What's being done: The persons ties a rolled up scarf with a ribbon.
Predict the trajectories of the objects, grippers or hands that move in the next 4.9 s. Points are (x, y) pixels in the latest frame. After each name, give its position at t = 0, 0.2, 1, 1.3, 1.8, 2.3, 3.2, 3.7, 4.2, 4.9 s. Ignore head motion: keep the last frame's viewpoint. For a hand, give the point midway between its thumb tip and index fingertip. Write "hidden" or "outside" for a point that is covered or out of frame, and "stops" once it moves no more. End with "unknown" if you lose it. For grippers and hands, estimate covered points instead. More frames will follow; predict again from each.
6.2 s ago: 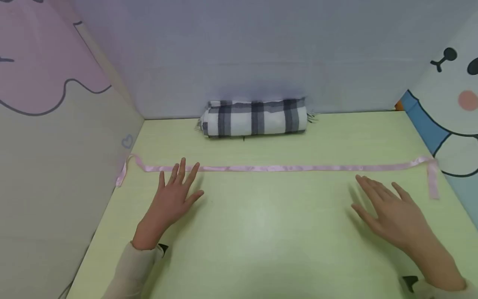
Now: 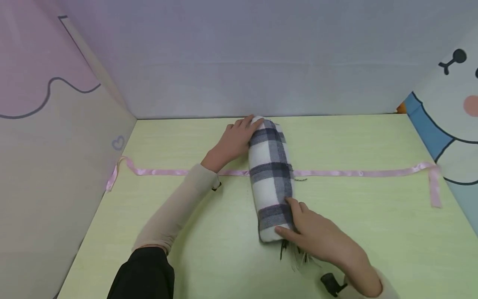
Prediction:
pink satin ribbon: (298, 174) (298, 174) (298, 174) (298, 174) (298, 174) (298, 174) (293, 173) (294, 173) (293, 170) (285, 166)
left hand: (255, 130) (247, 133) (261, 177) (259, 179) (242, 170) (242, 172) (239, 170) (237, 166) (246, 163) (258, 162)
right hand: (279, 212) (284, 208) (283, 192) (280, 194) (294, 180) (293, 171) (293, 172) (297, 175) (293, 170) (284, 166)

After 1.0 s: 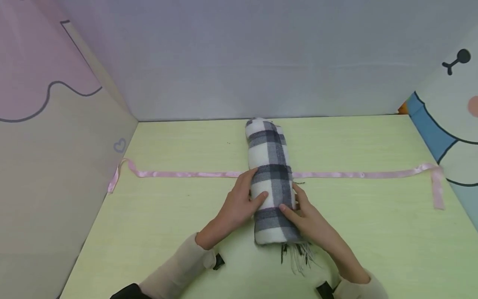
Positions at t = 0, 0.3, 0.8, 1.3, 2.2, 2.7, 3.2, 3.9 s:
pink satin ribbon: (298, 175) (298, 175) (298, 175) (298, 175) (292, 175) (293, 175) (292, 172) (284, 169)
left hand: (261, 179) (259, 181) (242, 172) (242, 173) (239, 171) (237, 168) (245, 164) (258, 164)
right hand: (283, 194) (279, 195) (294, 181) (293, 173) (293, 174) (297, 177) (293, 172) (283, 167)

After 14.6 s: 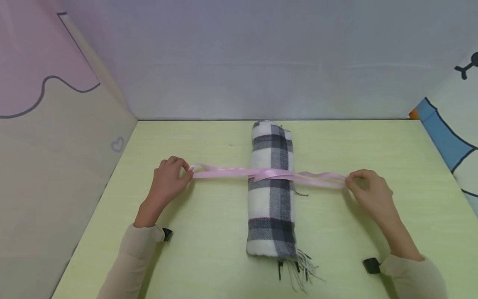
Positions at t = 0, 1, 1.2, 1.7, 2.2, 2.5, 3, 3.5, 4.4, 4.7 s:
left hand: (188, 173) (183, 167) (199, 168) (210, 172) (225, 172) (239, 173) (247, 171) (241, 175) stops
right hand: (347, 178) (327, 182) (328, 179) (361, 174) (364, 178) (331, 180) (299, 178) (302, 180) stops

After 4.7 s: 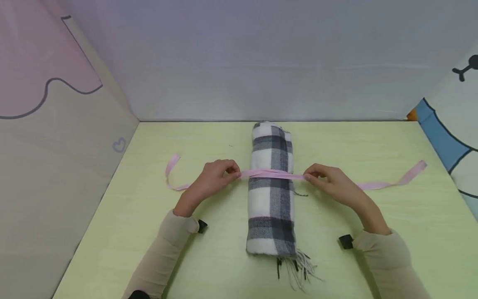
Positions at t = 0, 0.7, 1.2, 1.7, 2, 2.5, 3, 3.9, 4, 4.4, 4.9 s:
left hand: (239, 174) (237, 188) (237, 188) (238, 181) (225, 175) (226, 158) (229, 157) (232, 156) (232, 156) (239, 155) (238, 156)
right hand: (304, 178) (314, 189) (313, 190) (309, 186) (315, 180) (311, 173) (312, 163) (311, 166) (311, 165) (312, 160) (311, 160)

